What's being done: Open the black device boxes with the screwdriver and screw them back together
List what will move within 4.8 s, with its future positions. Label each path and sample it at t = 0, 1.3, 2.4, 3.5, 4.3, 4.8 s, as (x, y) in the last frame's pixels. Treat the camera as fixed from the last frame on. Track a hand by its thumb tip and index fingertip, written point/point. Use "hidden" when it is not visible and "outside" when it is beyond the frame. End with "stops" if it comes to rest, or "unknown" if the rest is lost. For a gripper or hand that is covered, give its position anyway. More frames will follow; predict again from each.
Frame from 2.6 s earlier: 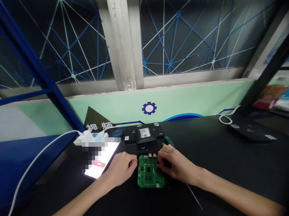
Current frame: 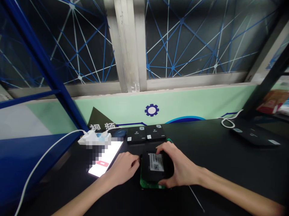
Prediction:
black box cover with white label: (157, 166) (155, 170) (155, 169) (152, 171) stops
left hand: (136, 160)/(132, 169) (137, 159)/(133, 170) (134, 158)/(130, 166) (130, 154)/(128, 161) stops
right hand: (164, 183)/(160, 156) (159, 194)/(154, 161) (158, 186)/(147, 157) (150, 195)/(138, 162) (143, 193)/(136, 170) (143, 193)/(136, 169)

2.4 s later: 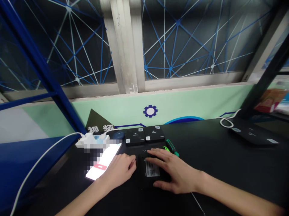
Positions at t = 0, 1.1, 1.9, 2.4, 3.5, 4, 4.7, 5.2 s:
black box cover with white label: (154, 171) (151, 174) (152, 173) (150, 174) (150, 181) (152, 179) (153, 177) (153, 177)
left hand: (133, 160)/(129, 169) (129, 156)/(127, 163) stops
right hand: (157, 189)/(146, 160) (150, 198)/(137, 164) (142, 196)/(135, 173) (142, 197)/(135, 172) (146, 209)/(130, 176) (148, 190)/(138, 175) (159, 163)/(154, 163) (161, 161)/(156, 163)

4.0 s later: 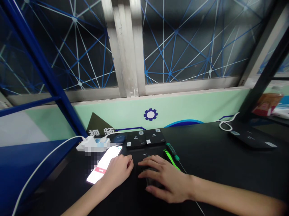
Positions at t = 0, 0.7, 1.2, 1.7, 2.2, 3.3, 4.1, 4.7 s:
right hand: (149, 193)/(139, 179) (160, 167)/(155, 167) (162, 165)/(157, 166) (161, 163)/(157, 165) (162, 163)/(158, 166) (162, 162)/(157, 165) (168, 150)/(164, 153) (170, 149)/(172, 152)

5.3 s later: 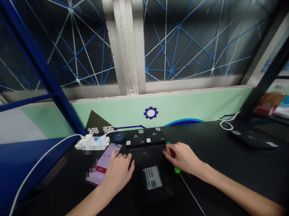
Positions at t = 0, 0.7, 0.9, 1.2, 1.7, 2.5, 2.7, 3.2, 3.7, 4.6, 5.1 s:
lime green and black screwdriver: (177, 170) (177, 170) (177, 170) (177, 169) (176, 169) (166, 140) (162, 145) (164, 142) (162, 142) (160, 143) (164, 143)
left hand: (132, 160)/(130, 165) (134, 160)/(132, 166) (135, 160)/(133, 167) (136, 161)/(132, 170) (137, 161)/(132, 171) (139, 162)/(133, 174) stops
right hand: (166, 151)/(174, 158) (168, 147)/(173, 154) (169, 146)/(174, 152) (168, 154)/(175, 156) (167, 159)/(169, 155) (176, 133)/(178, 130) (172, 137)/(173, 132) (173, 138)/(172, 132) (172, 137)/(171, 133) (170, 138)/(169, 134) (173, 135)/(172, 132)

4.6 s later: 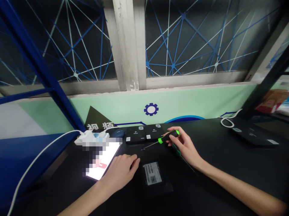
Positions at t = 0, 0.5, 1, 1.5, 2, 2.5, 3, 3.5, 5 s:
lime green and black screwdriver: (161, 140) (164, 140) (168, 140) (167, 144) (167, 144) (167, 143) (167, 143) (167, 144) (162, 146)
small metal screw: (143, 149) (146, 150) (148, 157) (151, 165) (150, 163) (150, 163) (150, 163) (149, 162) (142, 163)
left hand: (139, 159)/(133, 170) (139, 159)/(134, 170) (139, 159)/(133, 170) (139, 159)/(132, 171) (143, 170)/(149, 164) (142, 170)/(150, 166) (142, 171)/(148, 166) (141, 173)/(148, 171) (137, 163)/(142, 164)
right hand: (171, 135)/(170, 131) (174, 132)/(172, 129) (176, 129)/(175, 127) (173, 131)/(172, 129) (173, 131)/(172, 130) (174, 131)/(172, 129) (174, 131)/(172, 129) (174, 132)/(173, 129) (171, 136)/(169, 134)

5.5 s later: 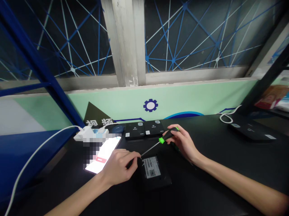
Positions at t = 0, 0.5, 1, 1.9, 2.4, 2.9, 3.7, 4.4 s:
black box cover with white label: (153, 170) (153, 170) (153, 170) (153, 169) (152, 166) (151, 163) (150, 159) (151, 159)
lime green and black screwdriver: (162, 140) (162, 141) (168, 138) (175, 135) (175, 134) stops
small metal screw: (141, 157) (141, 157) (148, 154) (155, 155) (156, 153) (154, 149) (156, 147) (156, 147)
left hand: (135, 157)/(140, 158) (136, 158)/(140, 158) (137, 160)/(143, 160) (144, 173)/(143, 158) (148, 181)/(147, 148) (147, 173)/(147, 147) (144, 166)/(145, 145) (144, 165)/(145, 145)
right hand: (171, 131)/(170, 129) (171, 131)/(171, 130) (178, 128)/(176, 125) (183, 123)/(181, 119) (185, 122)/(183, 118) (184, 120)/(184, 118) (185, 120)/(185, 117) (184, 122)/(184, 118)

